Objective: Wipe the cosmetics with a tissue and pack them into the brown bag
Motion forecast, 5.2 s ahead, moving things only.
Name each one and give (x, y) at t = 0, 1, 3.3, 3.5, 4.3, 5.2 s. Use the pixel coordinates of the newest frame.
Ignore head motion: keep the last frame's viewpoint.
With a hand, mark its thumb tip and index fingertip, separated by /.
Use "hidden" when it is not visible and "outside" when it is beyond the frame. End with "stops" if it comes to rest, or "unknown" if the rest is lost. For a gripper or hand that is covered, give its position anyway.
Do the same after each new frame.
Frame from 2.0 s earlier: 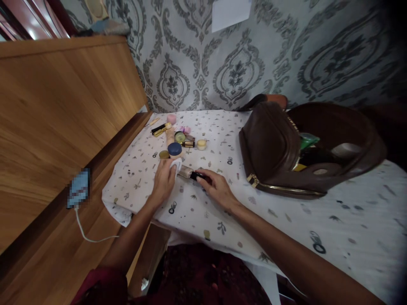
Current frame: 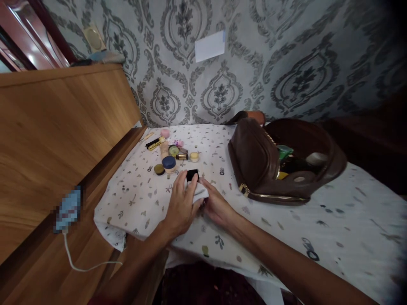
beige foundation bottle with black cap: (194, 181) (194, 191) (202, 181) (202, 184) (202, 192) (204, 190)
white tissue: (200, 192) (181, 176) (214, 202) (209, 195) (193, 178) (200, 185)
left hand: (199, 195)/(197, 174) (185, 173)/(189, 177) (211, 205)/(216, 194) (204, 196)/(210, 188) (193, 178)/(196, 172) (198, 185)/(201, 178)
right hand: (196, 181)/(193, 182) (188, 195)/(185, 188) (203, 174)/(197, 181) unknown

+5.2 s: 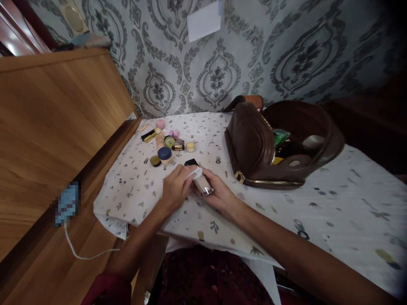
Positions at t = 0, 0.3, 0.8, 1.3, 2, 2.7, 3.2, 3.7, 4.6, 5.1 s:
white tissue: (195, 174) (183, 162) (208, 186) (191, 166) (211, 191) (198, 174) (184, 163) (204, 187) (190, 165) (187, 163)
left hand: (193, 175)/(196, 168) (184, 162)/(185, 156) (205, 190)/(210, 183) (190, 167)/(193, 160) (209, 197)/(215, 189) (196, 177)/(199, 170) (185, 167)/(189, 160) (199, 190)/(205, 181) (189, 166)/(192, 158) (187, 167)/(189, 159)

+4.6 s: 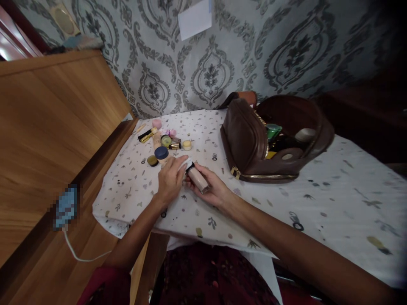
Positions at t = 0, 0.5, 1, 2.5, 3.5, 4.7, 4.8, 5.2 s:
beige foundation bottle with black cap: (197, 177) (196, 176) (198, 170) (193, 178) (212, 163) (342, 107) (330, 117) (300, 143)
white tissue: (186, 164) (183, 162) (204, 186) (179, 176) (194, 179) (276, 166) (280, 175) (277, 179)
left hand: (185, 164)/(188, 156) (184, 165)/(185, 157) (201, 193)/(207, 181) (174, 165)/(176, 158) (212, 176)/(204, 165) (277, 170)/(284, 149) (274, 179)/(287, 157) (264, 187)/(291, 164)
right hand: (193, 164)/(191, 165) (194, 165)/(189, 167) (197, 159)/(194, 166) (190, 166)/(188, 172) (202, 158)/(209, 155) (341, 114)/(345, 103) unknown

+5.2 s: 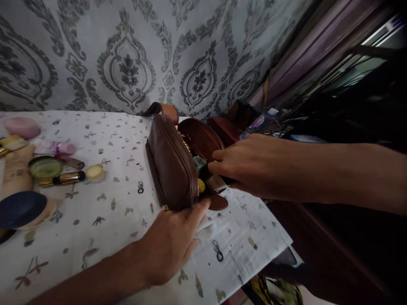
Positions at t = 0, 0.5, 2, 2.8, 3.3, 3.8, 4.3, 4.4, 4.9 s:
left hand: (193, 237)/(211, 201) (191, 236)/(210, 202) (189, 229)/(206, 203) (186, 228)/(204, 203) (183, 230)/(205, 203) (180, 224)/(200, 200) (182, 225)/(199, 204) (182, 226)/(198, 204) (182, 230)/(200, 200)
right hand: (223, 181)/(222, 180) (217, 180)/(217, 179) (207, 173)/(221, 161) (204, 181)/(210, 176) (201, 183)/(206, 182) (227, 206)/(212, 196) (229, 208)/(215, 209) (229, 207)/(216, 209) (234, 196)/(207, 189)

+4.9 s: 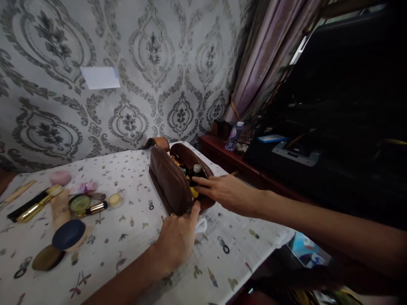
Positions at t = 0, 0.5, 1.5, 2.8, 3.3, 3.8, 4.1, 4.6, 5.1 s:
white tissue: (201, 225) (200, 226) (195, 225) (195, 214) (173, 235) (111, 245) (102, 229) (82, 186) hidden
left hand: (189, 229)/(198, 203) (185, 227)/(196, 203) (179, 229)/(197, 202) (186, 216)/(198, 193) (168, 238)/(172, 213) (105, 254)/(114, 232) (93, 238)/(103, 220) (77, 192)/(82, 184) (91, 187)/(95, 181)
right hand: (218, 192)/(200, 193) (209, 184)/(207, 187) (214, 198)/(208, 205) (216, 209)/(203, 207) (198, 205)/(194, 205) unknown

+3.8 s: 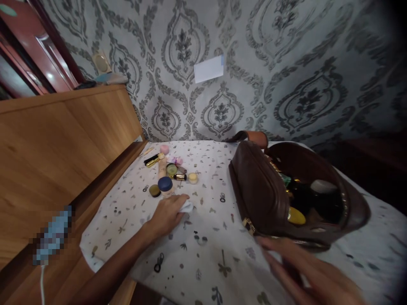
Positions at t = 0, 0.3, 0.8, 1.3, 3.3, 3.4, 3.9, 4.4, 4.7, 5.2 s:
white tissue: (186, 207) (183, 192) (176, 159) hidden hidden (141, 172) (191, 216) (195, 193) (180, 211) (189, 198)
slim black bottle with silver top: (151, 158) (151, 158) (151, 158) (151, 158) hidden (150, 161) (209, 206) (207, 210) (203, 212) (208, 220)
left hand: (181, 210)/(189, 200) (177, 195)/(184, 187) (173, 162)/(176, 157) (179, 162)/(182, 158) unknown

